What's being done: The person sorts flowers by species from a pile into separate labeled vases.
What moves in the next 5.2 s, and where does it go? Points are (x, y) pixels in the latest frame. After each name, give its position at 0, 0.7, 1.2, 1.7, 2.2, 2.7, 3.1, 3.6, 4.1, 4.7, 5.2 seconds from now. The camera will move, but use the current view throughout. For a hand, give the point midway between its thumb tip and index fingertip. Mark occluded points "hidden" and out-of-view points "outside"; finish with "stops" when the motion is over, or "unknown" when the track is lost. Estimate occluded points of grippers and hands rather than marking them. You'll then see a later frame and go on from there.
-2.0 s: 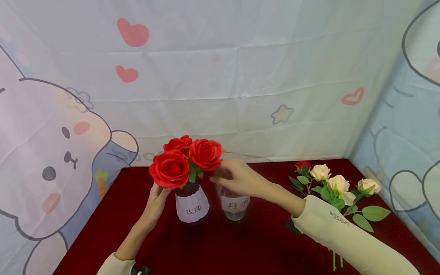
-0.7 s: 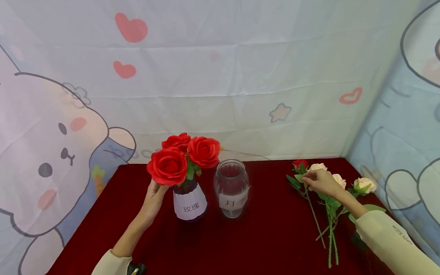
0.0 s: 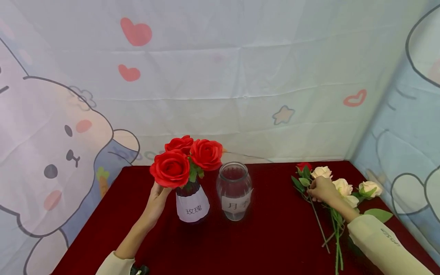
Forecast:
red rosebud with stem: (307, 187) (304, 187) (301, 186) (294, 182) (296, 168) (308, 154) (308, 148) (293, 144) (278, 139) (271, 135) (261, 136)
right hand: (302, 188) (299, 187) (299, 185) (291, 180) (289, 172) (300, 154) (298, 148) (281, 145) (264, 141) (255, 139) (243, 140)

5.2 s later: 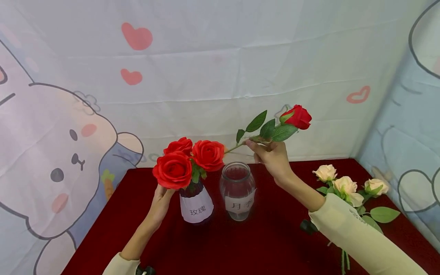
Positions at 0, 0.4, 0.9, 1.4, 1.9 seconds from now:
red rosebud with stem: (261, 136) (248, 134) (232, 141) (217, 149) (211, 151)
right hand: (245, 140) (232, 140) (219, 146) (213, 158) (212, 164)

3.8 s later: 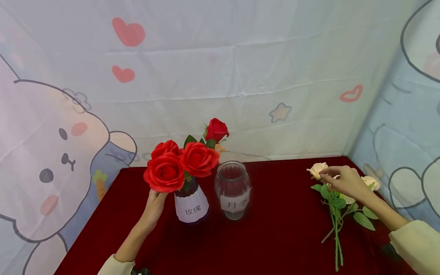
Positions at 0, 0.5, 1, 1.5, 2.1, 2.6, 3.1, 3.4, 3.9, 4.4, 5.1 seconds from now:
peach rose with stem: (353, 205) (353, 205) (353, 205) (353, 205) (353, 205) (353, 205) (352, 205) (354, 201) (359, 184) (366, 166) (366, 154)
left hand: (175, 178) (174, 175) (161, 188) (185, 197) (213, 183) (218, 175) (221, 172) (222, 171) (224, 172) (222, 170) (221, 168)
right hand: (312, 173) (329, 184) (336, 190) (336, 191) (340, 197) (346, 204) (345, 195) (347, 191) (349, 176) (357, 159) (361, 146)

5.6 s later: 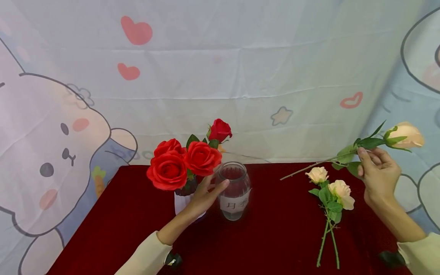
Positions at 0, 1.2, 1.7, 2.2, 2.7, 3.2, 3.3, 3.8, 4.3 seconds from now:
peach rose with stem: (355, 151) (297, 146) (264, 160) (240, 172) (237, 174) stops
right hand: (352, 149) (294, 144) (260, 160) (240, 173) (256, 173) (322, 173) (331, 176) (331, 196) (323, 197)

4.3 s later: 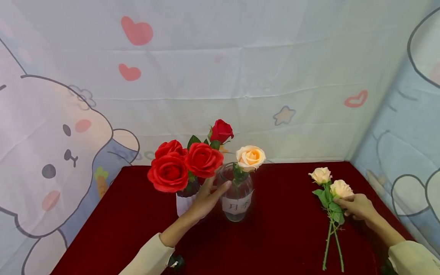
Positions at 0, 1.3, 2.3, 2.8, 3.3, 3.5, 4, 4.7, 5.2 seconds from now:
peach rose with stem: (335, 208) (337, 178) (314, 141) (287, 153) (272, 160) (262, 161) (253, 165) (240, 160) (243, 158)
right hand: (327, 198) (339, 168) (320, 137) (290, 148) (273, 159) (264, 158) (254, 159) (243, 162) (248, 164)

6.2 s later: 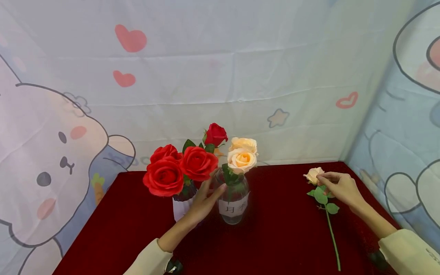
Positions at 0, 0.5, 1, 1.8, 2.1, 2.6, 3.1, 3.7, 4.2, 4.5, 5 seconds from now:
peach rose with stem: (324, 199) (324, 199) (323, 199) (317, 178) (321, 163) (326, 150) (317, 148) (312, 145) (305, 144) (295, 144) (276, 150)
right hand: (310, 175) (318, 188) (313, 193) (317, 169) (323, 157) (327, 148) (320, 148) (316, 148) (306, 145) (294, 154) (283, 164)

